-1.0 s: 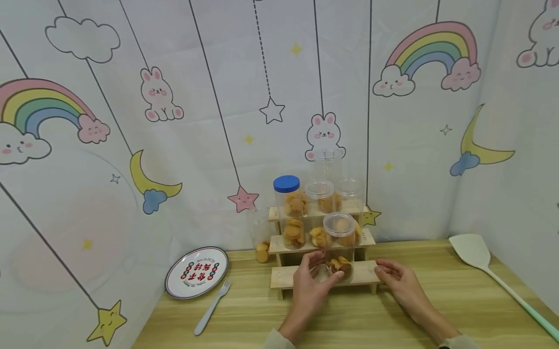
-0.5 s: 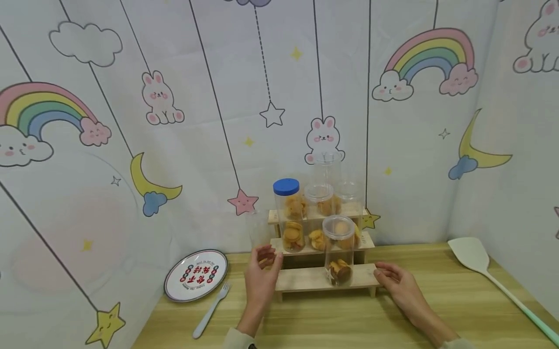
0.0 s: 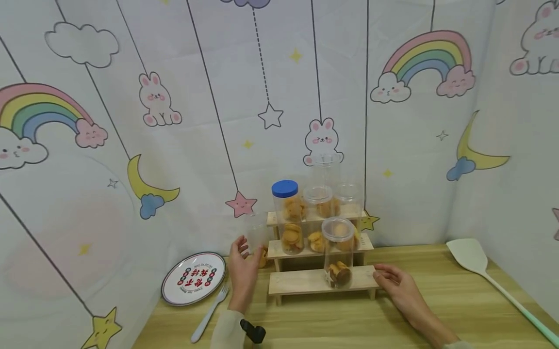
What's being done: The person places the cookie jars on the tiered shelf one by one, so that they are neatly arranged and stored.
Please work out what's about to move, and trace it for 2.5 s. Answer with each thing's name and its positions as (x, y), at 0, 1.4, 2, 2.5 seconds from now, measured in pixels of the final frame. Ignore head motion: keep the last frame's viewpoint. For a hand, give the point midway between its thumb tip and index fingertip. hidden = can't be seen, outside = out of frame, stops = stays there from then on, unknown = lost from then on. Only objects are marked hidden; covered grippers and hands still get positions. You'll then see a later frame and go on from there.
clear cookie jar with transparent lid: (256, 241) (249, 246) (253, 247) (290, 258)
left hand: (249, 239) (243, 241) (246, 241) (280, 250)

